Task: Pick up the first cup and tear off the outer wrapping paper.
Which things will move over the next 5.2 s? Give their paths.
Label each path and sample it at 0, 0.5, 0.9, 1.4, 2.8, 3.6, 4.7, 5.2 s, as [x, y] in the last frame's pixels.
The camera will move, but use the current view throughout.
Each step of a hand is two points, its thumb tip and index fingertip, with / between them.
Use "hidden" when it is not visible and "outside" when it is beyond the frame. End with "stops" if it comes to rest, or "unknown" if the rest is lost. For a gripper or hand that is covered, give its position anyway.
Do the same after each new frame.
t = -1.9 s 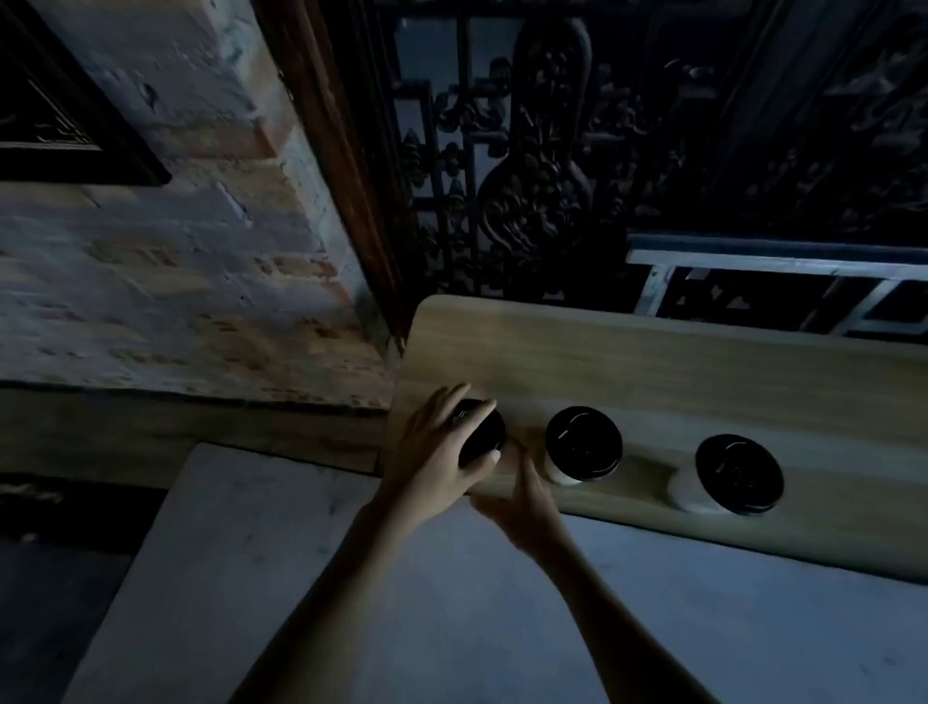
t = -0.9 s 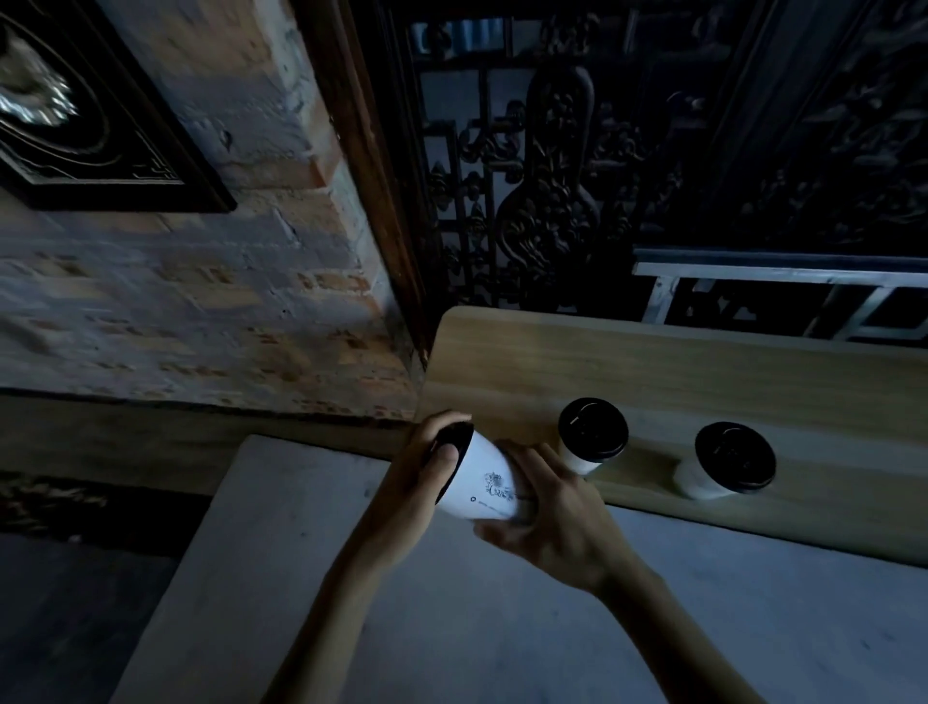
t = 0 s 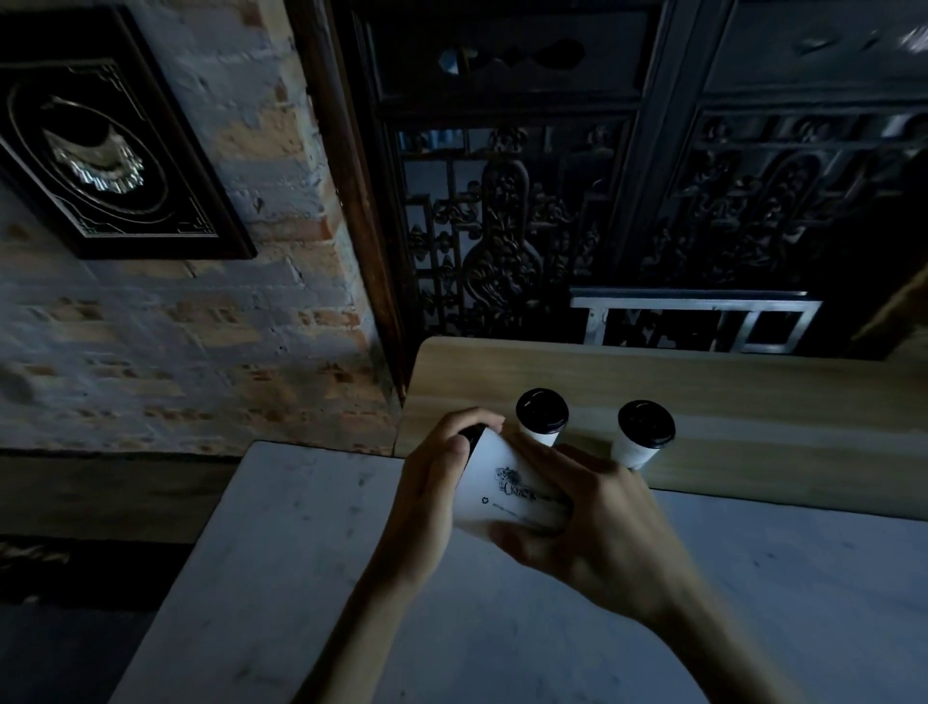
white paper cup with black lid: [505, 489] [514, 497] [521, 490] [511, 476] [524, 497] [532, 526] [541, 539] [541, 468]
left hand: [461, 432]/[500, 418] [481, 424]/[520, 419] [487, 419]/[528, 409] [489, 400]/[523, 387] [493, 407]/[527, 398] [483, 408]/[528, 409] [498, 424]/[537, 406] [449, 412]/[498, 413]
right hand: [495, 533]/[501, 413] [494, 554]/[512, 417] [507, 545]/[511, 432] [475, 536]/[519, 405] [491, 548]/[523, 430] [527, 531]/[515, 453] [542, 545]/[539, 458] [593, 468]/[573, 399]

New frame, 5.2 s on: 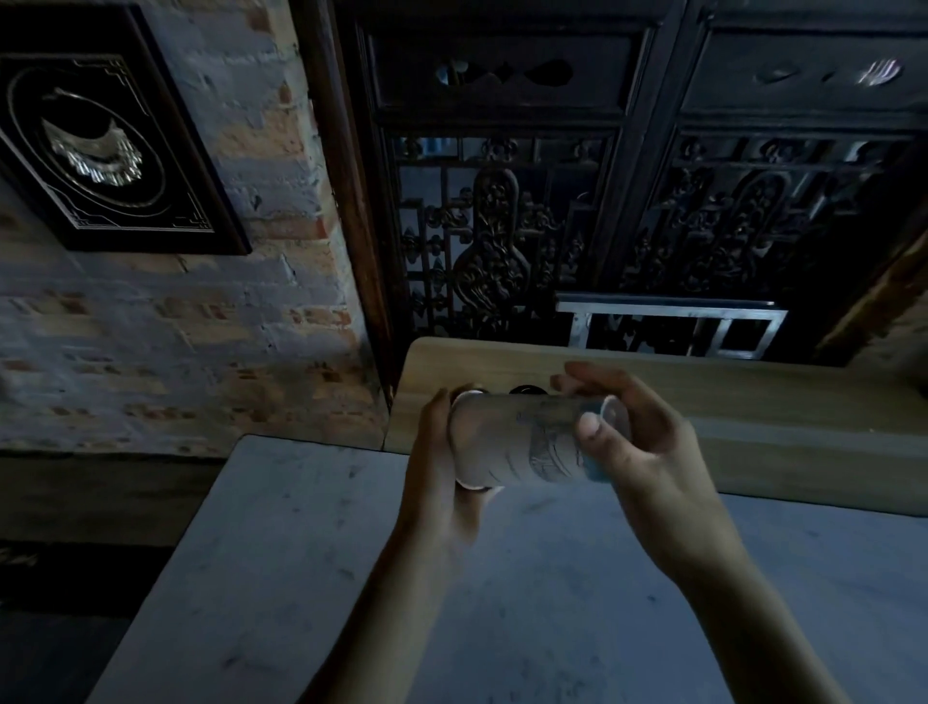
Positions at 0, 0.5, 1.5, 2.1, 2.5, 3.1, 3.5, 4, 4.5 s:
white paper cup with black lid: [534, 438] [561, 410] [574, 403] [582, 398] [583, 382] [594, 378] [594, 375] [588, 387] [572, 397]
left hand: [448, 393]/[494, 394] [483, 401]/[544, 394] [507, 401]/[597, 422] [504, 390]/[597, 421] [508, 397]/[582, 396] [507, 386]/[582, 397] [533, 385]/[546, 377] [564, 420]/[534, 374] [534, 414]/[528, 389]
right hand: [583, 424]/[563, 374] [580, 347]/[593, 316] [576, 371]/[550, 343] [599, 348]/[558, 330] [594, 324]/[566, 333] [603, 332]/[575, 326] [609, 333]/[578, 343] [614, 335]/[578, 339] [595, 347]/[574, 357]

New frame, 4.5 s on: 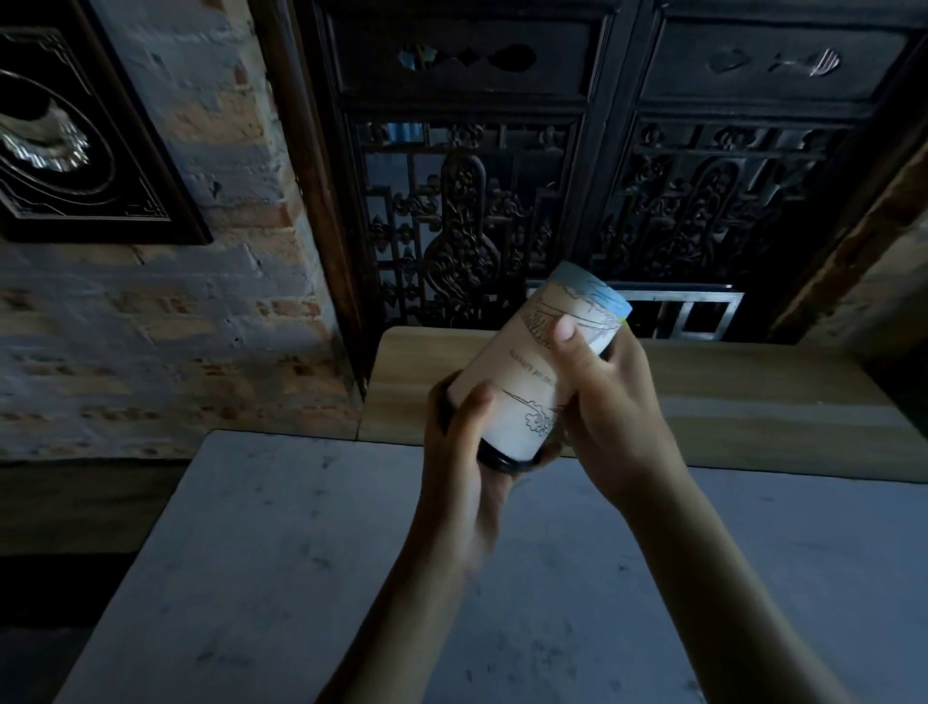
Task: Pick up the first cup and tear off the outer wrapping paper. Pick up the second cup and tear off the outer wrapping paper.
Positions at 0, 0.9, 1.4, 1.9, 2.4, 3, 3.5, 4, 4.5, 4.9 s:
white paper cup with black lid: [534, 367] [446, 481] [409, 527] [407, 546] [405, 550] [418, 559] stops
white paper cup with black lid: hidden [500, 401] [500, 401] [500, 401] [500, 401] [500, 401] [500, 401] [509, 398] [503, 390] [518, 392]
left hand: [496, 384]/[494, 364] [415, 476]/[421, 457] [377, 522]/[381, 511] [378, 535]/[378, 527] [377, 540]/[381, 536] [374, 482]/[373, 473] [500, 389]/[477, 377] [514, 378]/[506, 369] [487, 356]/[490, 358] [480, 352]/[506, 355]
right hand: [550, 311]/[535, 329] [450, 455]/[445, 448] [424, 494]/[419, 507] [423, 517]/[415, 530] [420, 515]/[416, 533] [478, 469]/[476, 473] [509, 436]/[529, 417] [491, 428]/[503, 396] [499, 424]/[510, 390] [525, 419]/[526, 383]

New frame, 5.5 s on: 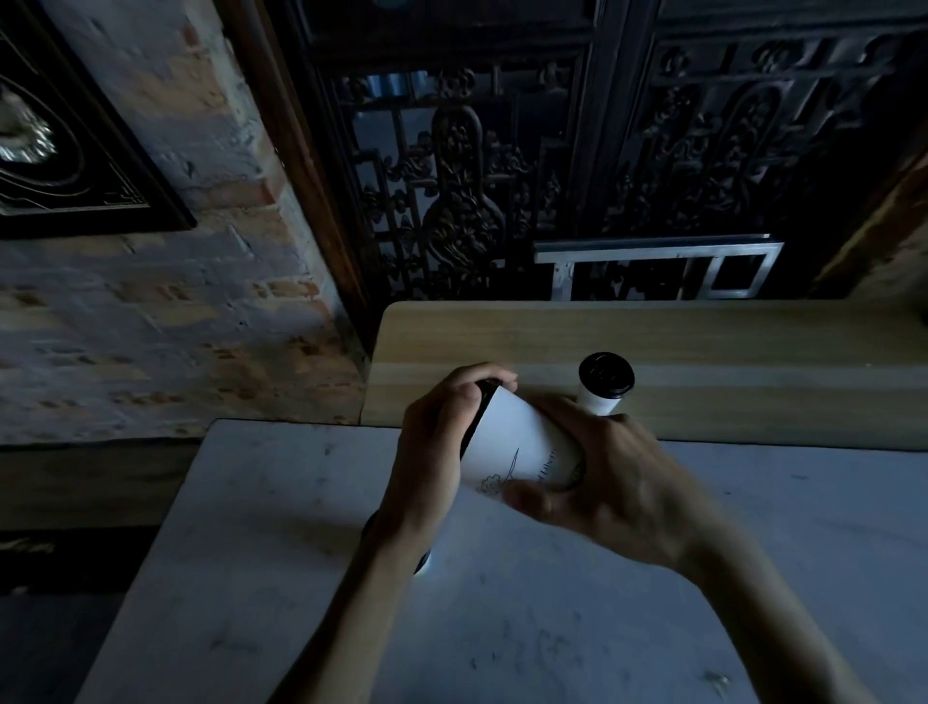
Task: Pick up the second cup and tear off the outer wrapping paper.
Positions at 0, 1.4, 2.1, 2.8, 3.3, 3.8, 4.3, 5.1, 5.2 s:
white paper cup with black lid: [516, 444] [527, 492] [510, 491] [510, 483] [516, 489] [511, 486] [509, 481] [515, 493] [509, 479]
left hand: [469, 381]/[513, 378] [464, 366]/[511, 350] [444, 365]/[492, 350] [452, 350]/[497, 370] [443, 360]/[502, 371] [444, 357]/[496, 366] [458, 358]/[495, 380] [458, 368]/[504, 385] [460, 368]/[495, 387]
right hand: [511, 495]/[510, 402] [506, 491]/[500, 420] [505, 494]/[485, 433] [508, 479]/[486, 450] [518, 488]/[493, 437] [503, 484]/[486, 424] [491, 489]/[493, 411] [520, 481]/[497, 444] [494, 504]/[500, 405]

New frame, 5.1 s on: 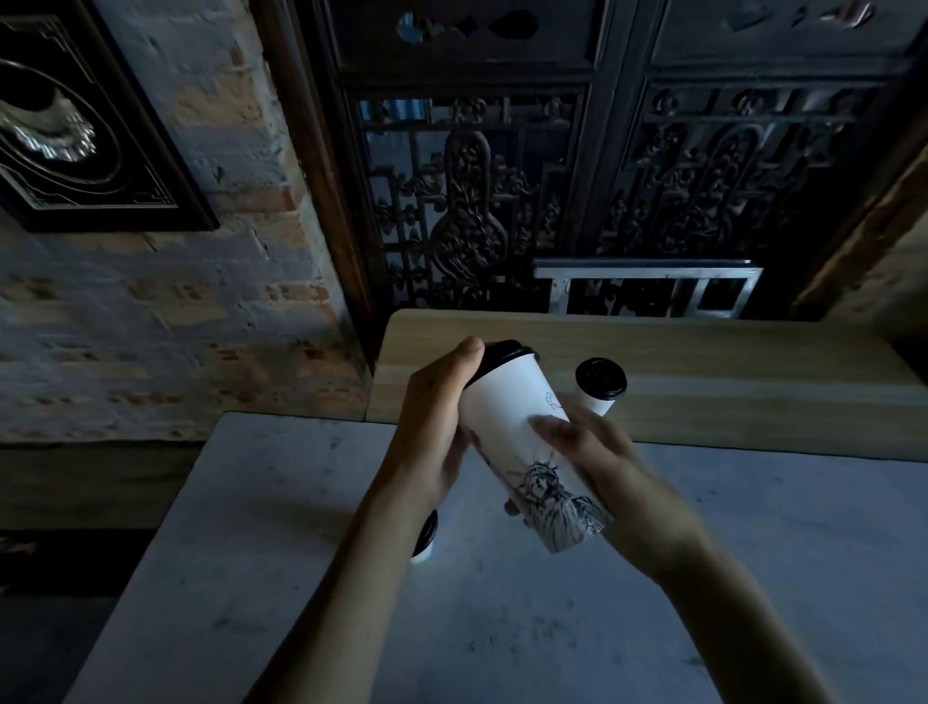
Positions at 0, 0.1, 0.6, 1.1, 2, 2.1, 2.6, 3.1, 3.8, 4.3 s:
white paper cup with black lid: [529, 446] [523, 436] [540, 458] [546, 470] [600, 383] [599, 378] [603, 358] [605, 355] [608, 353] [617, 357]
left hand: [480, 341]/[519, 358] [483, 339]/[509, 363] [490, 355]/[518, 375] [499, 369]/[532, 385] [531, 377]/[613, 415] [525, 373]/[607, 408] [523, 356]/[594, 383] [534, 357]/[598, 388] [547, 358]/[607, 387] [554, 361]/[628, 398]
right hand: [537, 427]/[518, 396] [516, 443]/[517, 372] [545, 440]/[514, 424] [546, 458]/[524, 425] [613, 342]/[580, 302] [608, 331]/[572, 321] [617, 303]/[575, 305] [637, 291]/[588, 297] [640, 278]/[589, 293] [651, 290]/[590, 302]

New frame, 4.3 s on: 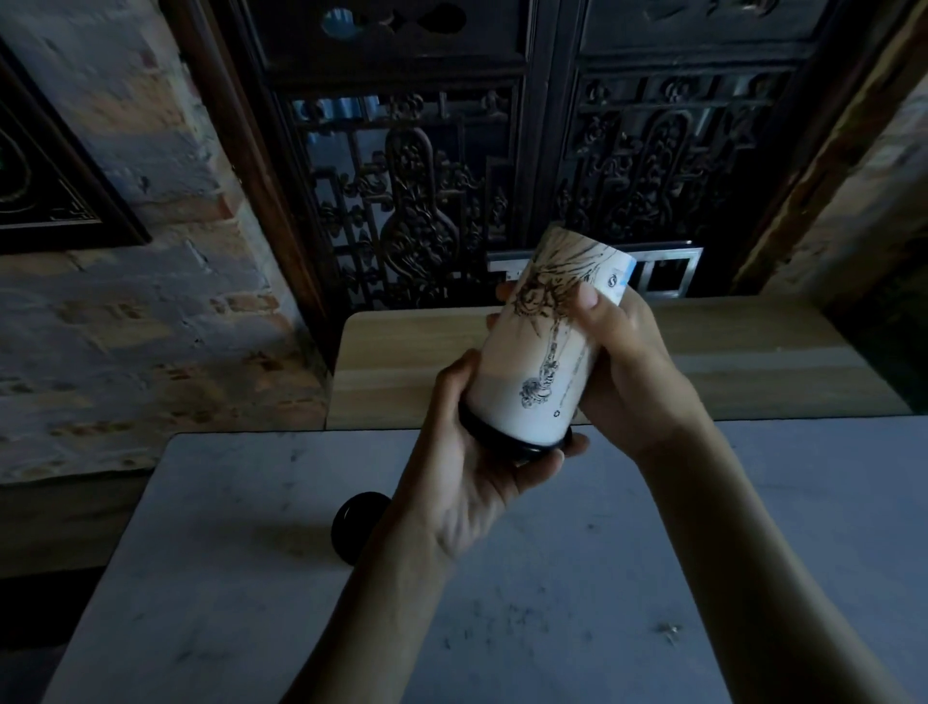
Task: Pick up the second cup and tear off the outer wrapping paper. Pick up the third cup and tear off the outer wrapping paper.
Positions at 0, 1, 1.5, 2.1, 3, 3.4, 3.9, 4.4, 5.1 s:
white paper cup with black lid: [545, 344] [553, 346] [528, 367] [515, 437] [509, 521] [500, 543] [501, 547] stops
left hand: [486, 353]/[563, 384] [501, 358]/[555, 373] [500, 379]/[500, 370] [494, 426]/[487, 420] [479, 512]/[483, 504] [470, 530]/[476, 525] [470, 535]/[473, 526] [489, 463]/[472, 445] [566, 361]/[544, 348]
right hand: [561, 276]/[519, 292] [554, 279]/[539, 297] [545, 321]/[568, 296] [547, 432]/[527, 391] [540, 502]/[515, 501] [531, 521]/[508, 521] [528, 527]/[509, 524] [558, 483]/[552, 468] [565, 409]/[585, 383]

